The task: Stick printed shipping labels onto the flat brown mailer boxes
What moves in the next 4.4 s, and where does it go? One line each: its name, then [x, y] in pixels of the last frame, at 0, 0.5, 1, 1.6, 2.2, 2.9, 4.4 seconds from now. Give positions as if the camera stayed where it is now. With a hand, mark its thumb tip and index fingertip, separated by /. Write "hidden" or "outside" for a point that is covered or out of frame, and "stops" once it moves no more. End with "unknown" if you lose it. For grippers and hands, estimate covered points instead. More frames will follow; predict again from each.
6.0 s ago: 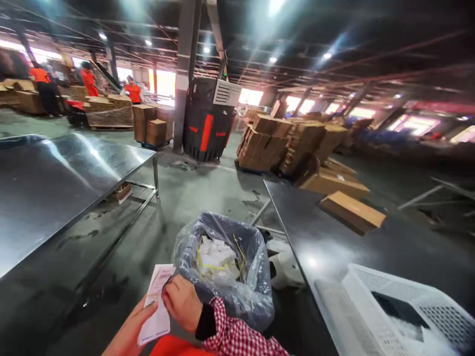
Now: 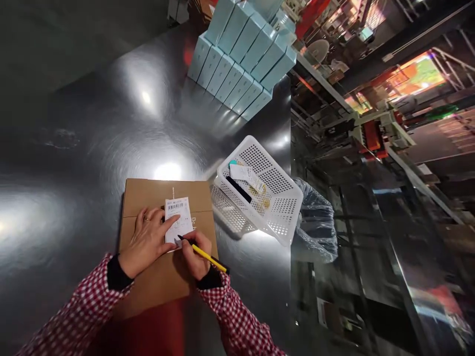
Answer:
white printed shipping label: [179, 222] [179, 221] [178, 221] [179, 221] [179, 222] [179, 220] [169, 228]
yellow and black pen: [204, 254] [198, 256] [197, 258] [197, 256] [203, 259] [200, 256] [211, 237]
left hand: [170, 240]/[179, 217] [169, 239]/[179, 217] [168, 238]/[178, 217] [168, 239]/[179, 217] [171, 240]/[179, 217] [171, 239]/[179, 216] [161, 232]/[167, 218]
right hand: [184, 241]/[182, 243] [180, 241]/[177, 246] [178, 244]/[176, 248] [179, 242]/[178, 248] [186, 240]/[183, 244] [182, 240]/[181, 246] [193, 226]/[194, 220]

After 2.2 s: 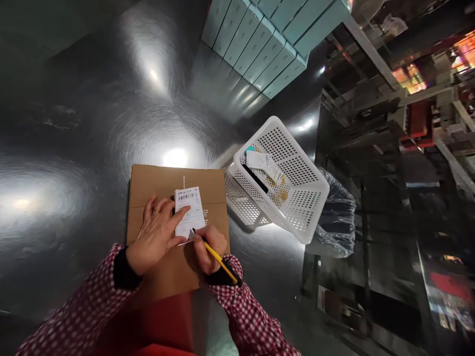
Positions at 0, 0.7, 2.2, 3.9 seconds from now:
white printed shipping label: [189, 214] [189, 211] [179, 222] [213, 245]
yellow and black pen: [216, 256] [212, 252] [225, 232] [267, 252]
left hand: [180, 232]/[189, 208] [181, 231]/[189, 208] [170, 226]/[176, 211] [193, 253]/[181, 256]
right hand: [197, 234]/[194, 238] [193, 235]/[191, 240] [205, 221]/[206, 213] [249, 229]/[246, 226]

